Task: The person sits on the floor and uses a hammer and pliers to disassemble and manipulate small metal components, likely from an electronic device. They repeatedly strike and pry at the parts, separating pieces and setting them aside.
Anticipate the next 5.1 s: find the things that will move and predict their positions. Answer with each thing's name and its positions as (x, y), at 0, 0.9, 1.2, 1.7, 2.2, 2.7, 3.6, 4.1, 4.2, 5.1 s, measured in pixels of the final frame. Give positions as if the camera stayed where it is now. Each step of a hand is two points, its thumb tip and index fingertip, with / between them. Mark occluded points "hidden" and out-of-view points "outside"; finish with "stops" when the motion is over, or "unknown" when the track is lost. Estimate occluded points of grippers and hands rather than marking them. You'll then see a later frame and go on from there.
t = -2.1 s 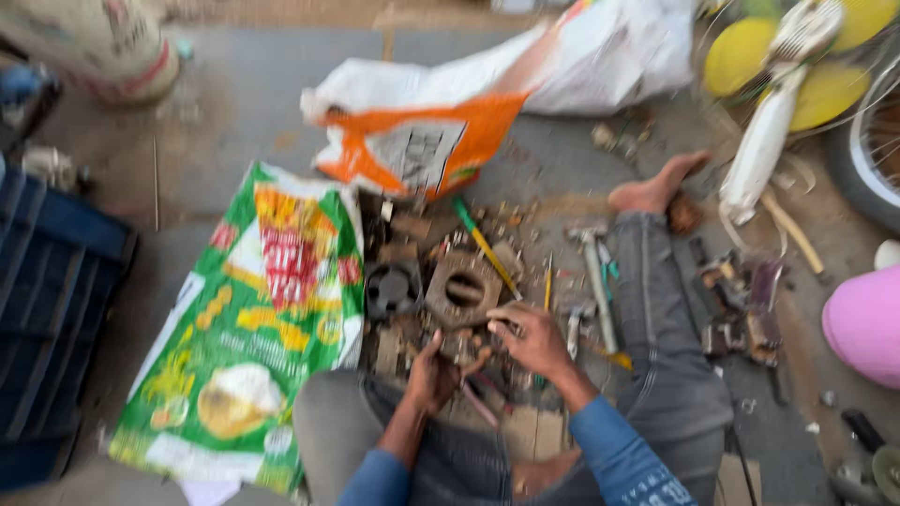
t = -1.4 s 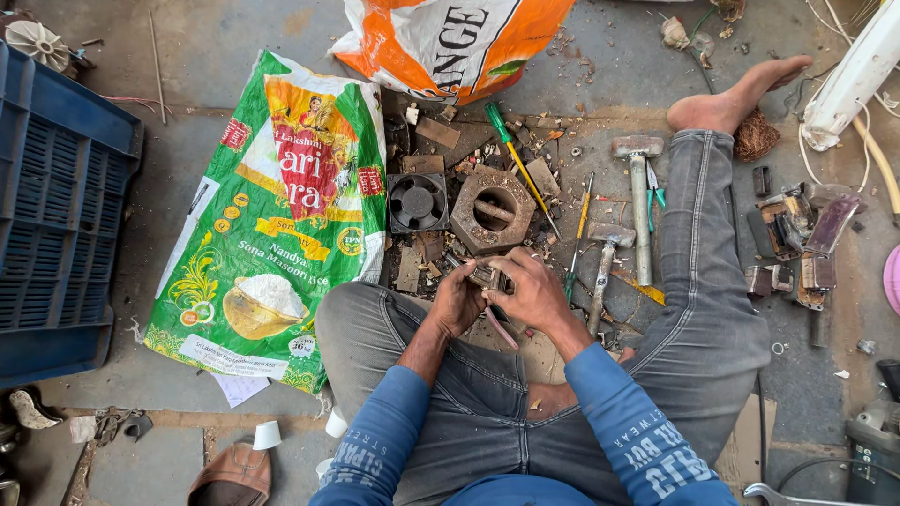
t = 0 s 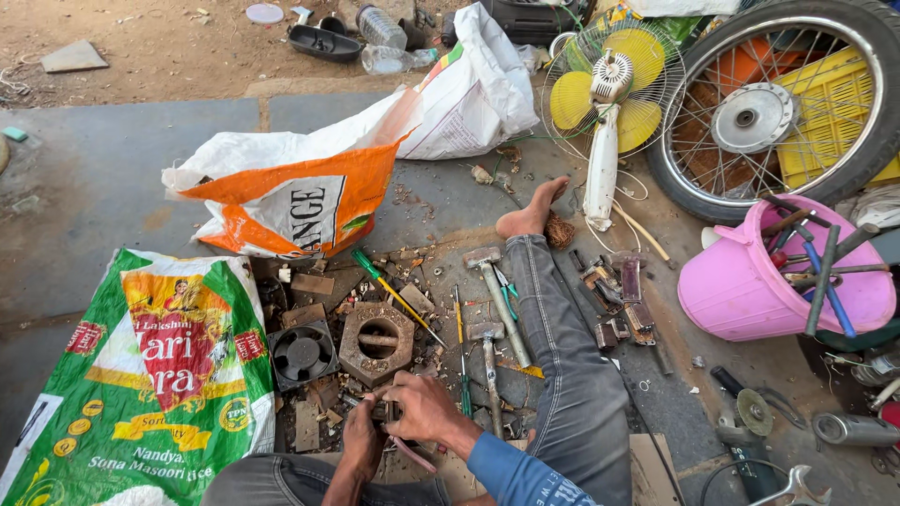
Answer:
metal core lamination piece: hidden hidden (440, 299) (430, 115) hidden hidden hidden hidden hidden hidden
metal core lamination piece: hidden hidden hidden hidden hidden hidden (454, 168) (437, 197) hidden hidden
right hand: (389, 430)/(381, 398) (399, 420)/(390, 391) (418, 307)/(421, 281) (411, 111)/(428, 94) (401, 364)/(399, 341) (384, 436)/(380, 395) (434, 177)/(448, 157) (421, 191)/(425, 184) (401, 288)/(407, 285) (387, 430)/(386, 398)

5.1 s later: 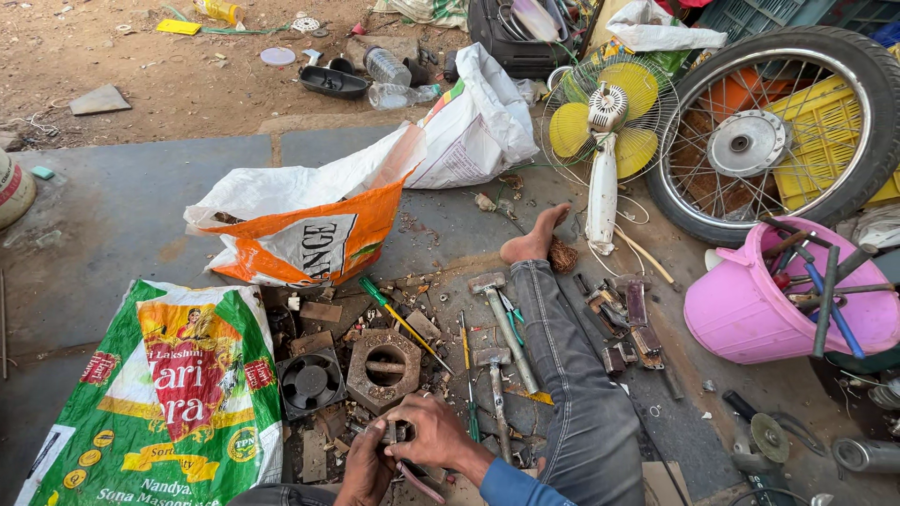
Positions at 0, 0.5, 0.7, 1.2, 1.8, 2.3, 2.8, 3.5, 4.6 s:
metal core lamination piece: hidden hidden hidden hidden (413, 418) (423, 153) hidden hidden hidden
left hand: (381, 416)/(395, 408) (386, 421)/(400, 408) (390, 421)/(403, 411) (379, 429)/(398, 420) (377, 426)/(400, 418) (375, 419)/(389, 415) (374, 410)/(393, 402) (372, 404)/(402, 397) (358, 427)/(391, 417)
right hand: (387, 457)/(386, 424) (390, 455)/(391, 426) (398, 461)/(397, 427) (389, 463)/(386, 425) (402, 440)/(404, 405) (397, 155)/(414, 142) (381, 432)/(376, 398) (373, 443)/(379, 410) (401, 450)/(396, 418)

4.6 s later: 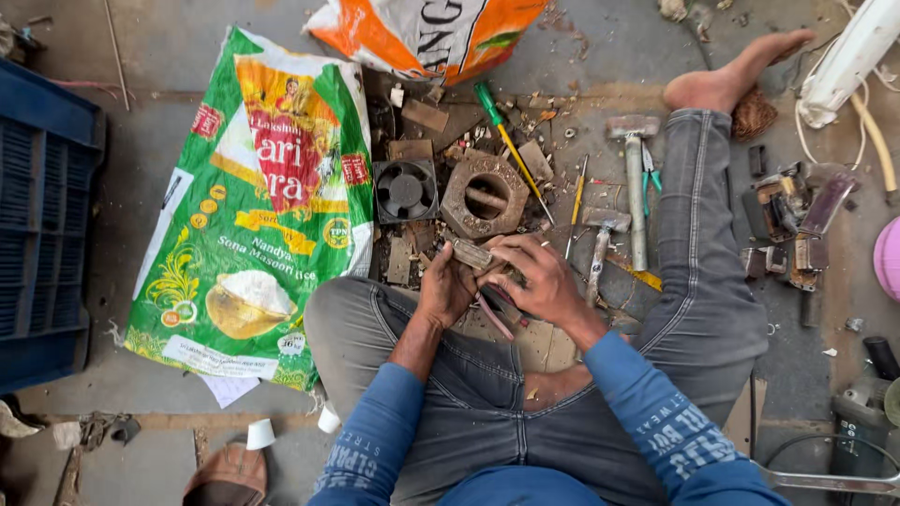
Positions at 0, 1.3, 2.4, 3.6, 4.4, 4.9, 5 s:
small transformer coil block: (472, 256) (481, 276) (494, 265) (508, 277) (556, 225) (573, 210) (572, 214)
left hand: (447, 243)/(482, 243) (467, 245)/(492, 261) (480, 250)/(493, 267) (489, 265)/(503, 255) (468, 259)/(477, 260) stops
right hand: (490, 281)/(492, 250) (477, 305)/(477, 247) (487, 281)/(501, 253) (514, 278)/(503, 277) (551, 234)/(565, 238) (561, 224)/(582, 227) (568, 222)/(572, 210)

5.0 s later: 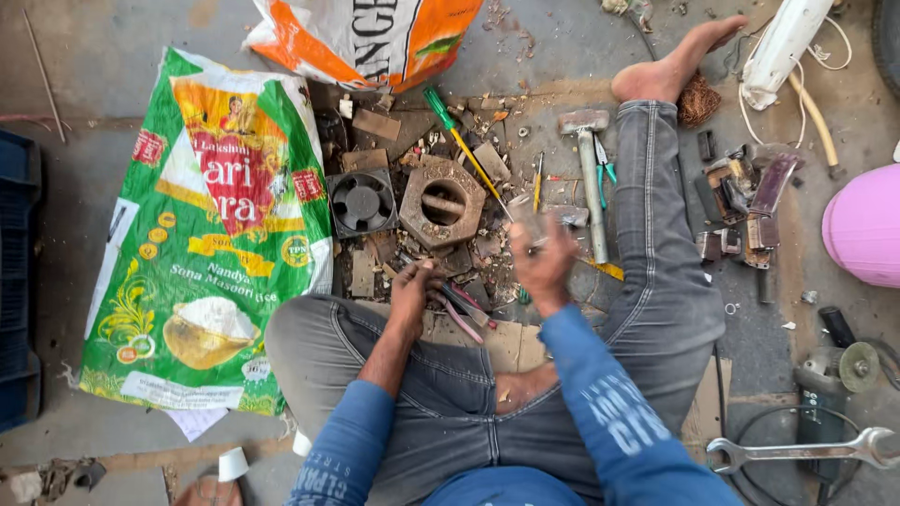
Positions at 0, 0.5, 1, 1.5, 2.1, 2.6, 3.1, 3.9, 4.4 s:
small transformer coil block: (525, 218) (495, 230) (492, 230) (457, 266) (467, 273) (465, 277) (476, 289) (487, 274) (495, 234)
left hand: (430, 263)/(439, 269) (427, 260)/(435, 263) (427, 258)/(436, 261) (449, 265)/(457, 255) (466, 282)/(464, 253) (465, 285)/(461, 257) (458, 279)/(474, 282) (474, 271)/(488, 263) (457, 262)/(465, 260)
right hand: (521, 226)/(526, 213) (486, 231)/(499, 226) (483, 235)/(490, 221) (453, 276)/(467, 285) (462, 300)/(465, 245) (460, 301)/(464, 254) (471, 323)/(468, 267) (478, 286)/(489, 274) (485, 245)/(494, 237)

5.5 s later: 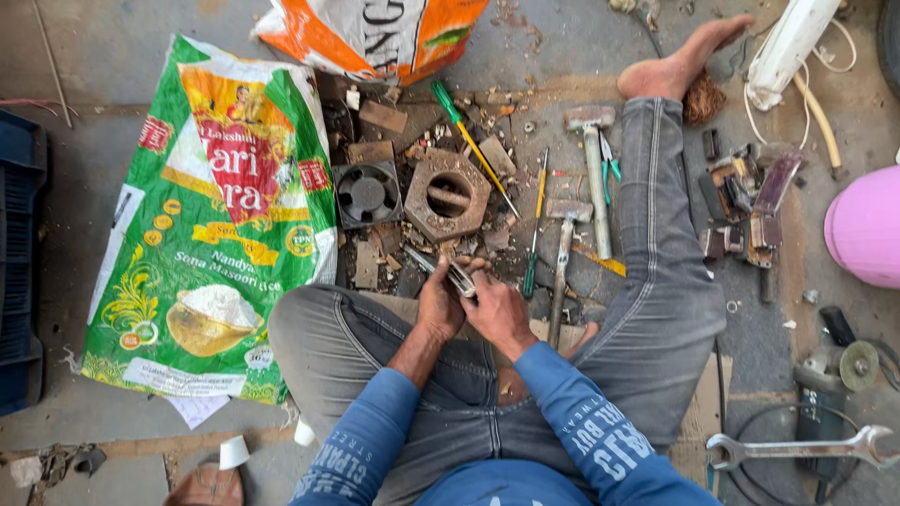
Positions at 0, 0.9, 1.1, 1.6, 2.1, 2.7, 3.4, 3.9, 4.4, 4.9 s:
small transformer coil block: (460, 278) (448, 284) (465, 286) hidden hidden hidden hidden (438, 267) stops
orange and white sack: (373, 31) (373, 31) (373, 31) (373, 31) (373, 31) outside outside stops
left hand: (441, 252)/(467, 259) (427, 247)/(446, 267) (463, 262)/(462, 267) (499, 290)/(516, 267) (432, 240)/(434, 240) (445, 234)/(443, 242) (445, 225)/(455, 236) (443, 226)/(472, 229) (439, 231)/(461, 231) (427, 241)/(452, 239)
right hand: (461, 296)/(473, 273) (471, 294)/(475, 255) (509, 262)/(505, 251) (505, 253)/(492, 241) (542, 200)/(536, 195) outside (473, 219)/(471, 212) (448, 259)/(452, 245) (453, 253)/(459, 250) (472, 254)/(475, 250)

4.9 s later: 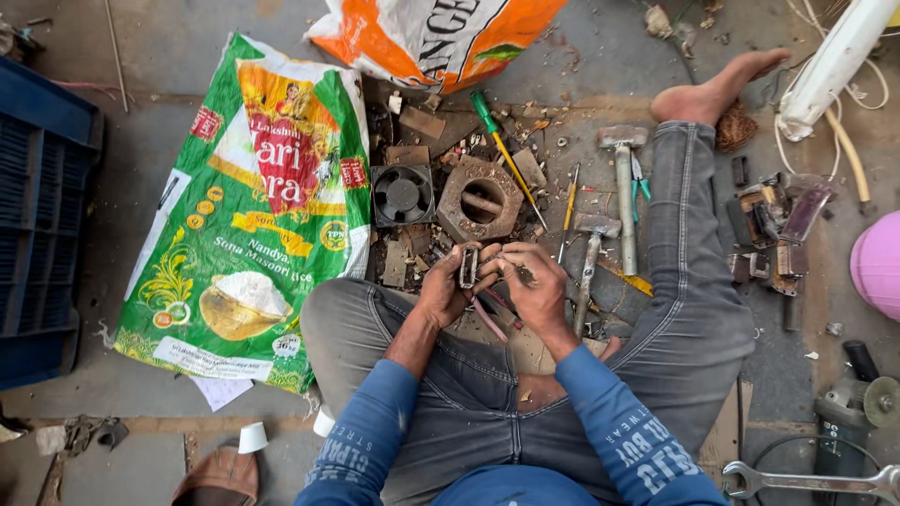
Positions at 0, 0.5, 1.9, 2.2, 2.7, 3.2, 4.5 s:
small transformer coil block: (468, 266) (472, 268) (499, 285) (588, 255) (603, 271) hidden hidden
left hand: (455, 245)/(479, 244) (461, 253)/(485, 245) (480, 273)/(486, 273) (462, 273)/(479, 268) (460, 276)/(469, 268) stops
right hand: (501, 260)/(505, 256) (507, 271)/(513, 257) (493, 316)/(494, 254) (578, 275)/(589, 232) (606, 280)/(610, 251) (588, 251)/(583, 233) (502, 275)/(495, 257)

